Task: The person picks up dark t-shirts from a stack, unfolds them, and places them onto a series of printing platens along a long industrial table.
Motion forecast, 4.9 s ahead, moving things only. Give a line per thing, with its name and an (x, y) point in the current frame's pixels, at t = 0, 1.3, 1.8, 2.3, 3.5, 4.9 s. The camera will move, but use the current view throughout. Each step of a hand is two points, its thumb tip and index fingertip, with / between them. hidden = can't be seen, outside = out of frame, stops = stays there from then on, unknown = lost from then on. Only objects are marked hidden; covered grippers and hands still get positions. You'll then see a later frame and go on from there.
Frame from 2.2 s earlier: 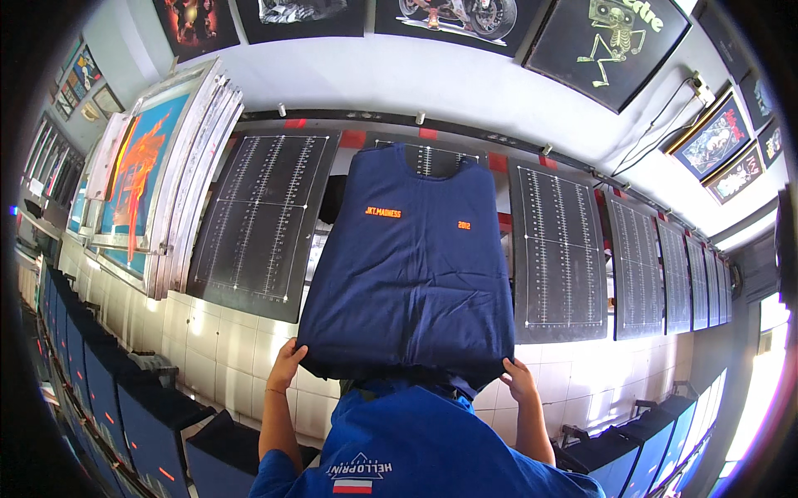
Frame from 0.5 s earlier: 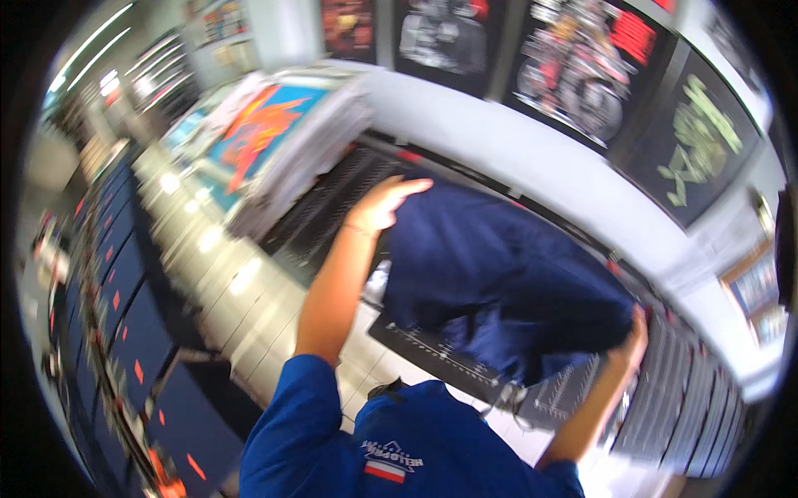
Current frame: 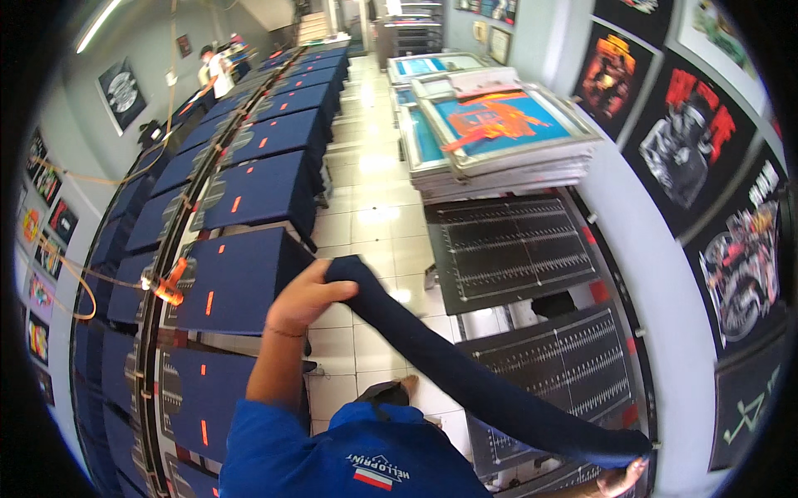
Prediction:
stack of navy t-shirts: (480, 386) (289, 123) (317, 74) (340, 45) (347, 24) (272, 40)
left hand: (353, 286)/(365, 274) (219, 114)/(212, 121) (265, 78)/(264, 78) (304, 46)/(303, 44) (325, 24)/(323, 22) (273, 31)/(271, 31)
right hand: (644, 454)/(645, 434) (343, 72)/(343, 73) (360, 43)/(360, 45) (379, 27)/(378, 27) (369, 14)/(369, 13) (287, 25)/(285, 25)

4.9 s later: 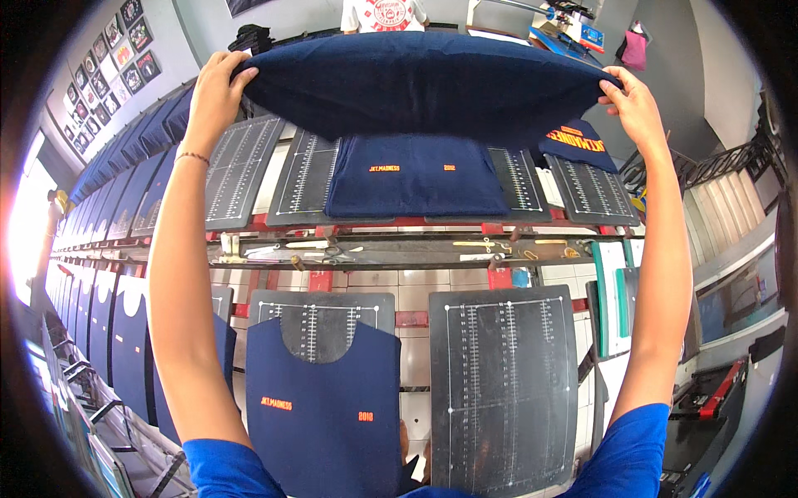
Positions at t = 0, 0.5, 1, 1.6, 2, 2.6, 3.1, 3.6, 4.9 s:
stack of navy t-shirts: (424, 85) (415, 172) (412, 161) stops
bunch of navy t-shirts: (324, 417) (324, 417) (324, 417) (324, 417) (324, 417) (337, 412) (332, 423) (326, 440) (153, 397)
left hand: (250, 69)/(246, 59) (324, 208)/(325, 201) outside unknown
right hand: (603, 81)/(601, 72) (514, 206)/(515, 201) (496, 381)/(489, 377) (467, 488)/(459, 482) (407, 494)/(412, 480) (423, 479)/(404, 470) outside outside (124, 423)/(131, 406)

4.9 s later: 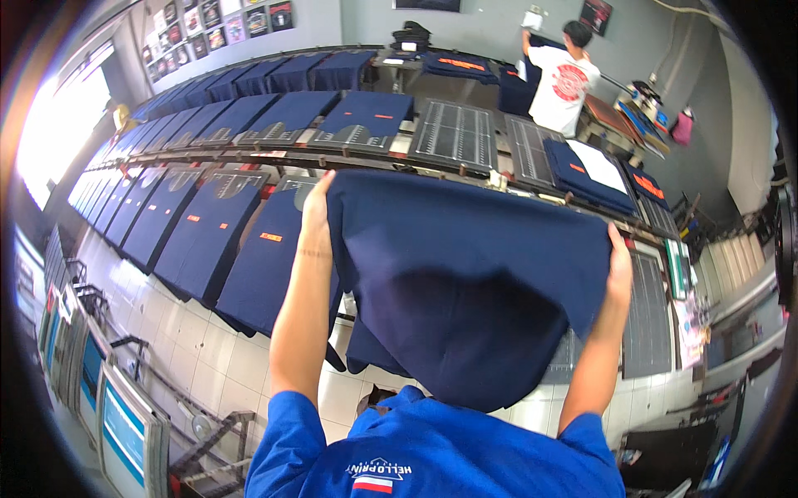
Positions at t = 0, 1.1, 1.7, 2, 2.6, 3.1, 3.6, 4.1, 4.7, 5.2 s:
bunch of navy t-shirts: (464, 274) (432, 299) (433, 306) (429, 296) (421, 299) (355, 226) (276, 208) (238, 213) (278, 271) (284, 261)
left hand: (331, 174)/(342, 174) (319, 345)/(316, 339) (328, 368)/(322, 355) (346, 319)/(365, 330) (325, 326)/(332, 324) (209, 199)/(218, 195) (188, 151)/(195, 151) (154, 204)/(163, 196) (207, 313)/(212, 312) (227, 287)/(228, 281)
right hand: (615, 225)/(601, 221) (521, 382)/(519, 386) (512, 403)/(515, 403) (504, 350)/(496, 353) (518, 358)/(512, 356) (630, 269)/(620, 254) (399, 164)/(402, 165) (381, 227)/(401, 224) (347, 366)/(349, 362) (340, 331)/(358, 333)

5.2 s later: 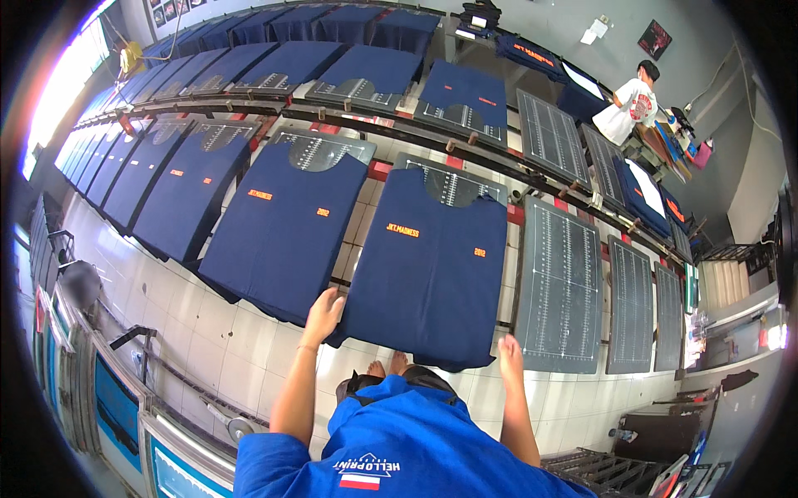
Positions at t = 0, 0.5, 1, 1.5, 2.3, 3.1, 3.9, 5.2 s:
bunch of navy t-shirts: (428, 268) (418, 282) (440, 168) (227, 184) (221, 214) (275, 228) (277, 222) (135, 150)
left hand: (341, 300)/(334, 289) (321, 335)/(330, 341) (261, 153)/(277, 143) (152, 113)/(167, 97) (158, 214)/(163, 210) (197, 297)/(197, 292) (197, 255)/(203, 258) (113, 106)/(118, 104)
right hand: (502, 346)/(505, 343) (490, 372)/(475, 372) (639, 283)/(620, 258) (478, 193)/(478, 184) (338, 267)/(350, 265) (347, 342)/(352, 342) (343, 328)/(333, 328) (175, 92)/(183, 92)

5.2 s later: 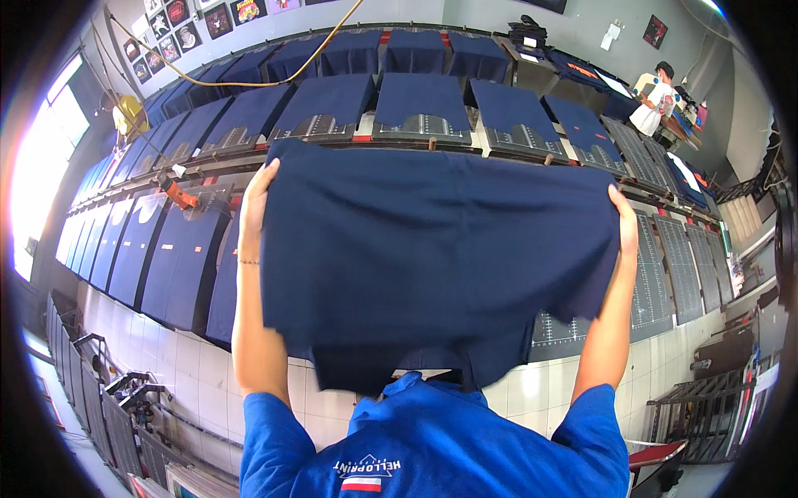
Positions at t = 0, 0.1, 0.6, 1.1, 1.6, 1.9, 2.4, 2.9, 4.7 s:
bunch of navy t-shirts: (436, 255) (435, 220) (418, 285) (413, 305) (414, 280) (411, 287) (388, 265) (163, 243) (260, 276)
left hand: (271, 163)/(286, 158) (256, 155)/(274, 148) (294, 324)/(292, 298) (313, 373)/(310, 356) (337, 309)/(344, 308) (333, 350)/(349, 356) (265, 264)/(273, 257) (110, 215)/(115, 202) (208, 317)/(209, 307)
right hand: (612, 187)/(595, 183) (619, 169)/(600, 166) (560, 308)/(551, 310) (523, 374)/(516, 371) (500, 315)/(491, 314) (491, 344)/(476, 346) (573, 257)/(555, 252) (464, 246)/(436, 207) (326, 343)/(342, 336)

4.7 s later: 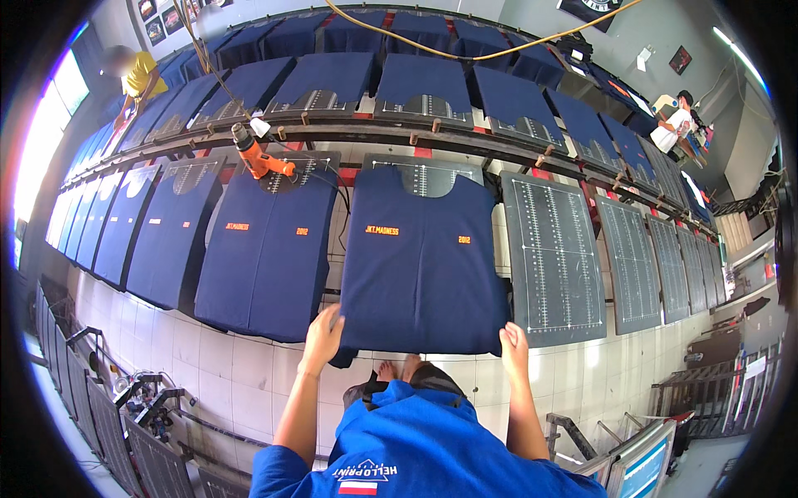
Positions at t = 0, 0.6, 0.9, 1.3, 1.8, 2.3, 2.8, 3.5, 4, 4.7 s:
bunch of navy t-shirts: (421, 265) (407, 275) (405, 276) (374, 228) (140, 242) (119, 198) (240, 277) (263, 269) (267, 256) (244, 264)
left hand: (340, 320)/(335, 307) (316, 345)/(327, 352) (312, 343)/(322, 344) (260, 202)/(274, 199) (83, 193)/(90, 175) (76, 194)/(82, 180) (175, 325)/(180, 316) (190, 340)/(197, 335) (209, 281)/(227, 290) (163, 293)/(172, 289)
right hand: (504, 331)/(510, 322) (497, 325)/(474, 330) (499, 339)/(484, 341) (584, 245)/(563, 244) (482, 279)/(478, 236) (283, 150)/(299, 134) (334, 338)/(335, 336) (361, 364)/(365, 361) (334, 289)/(346, 289) (347, 345)/(344, 342)

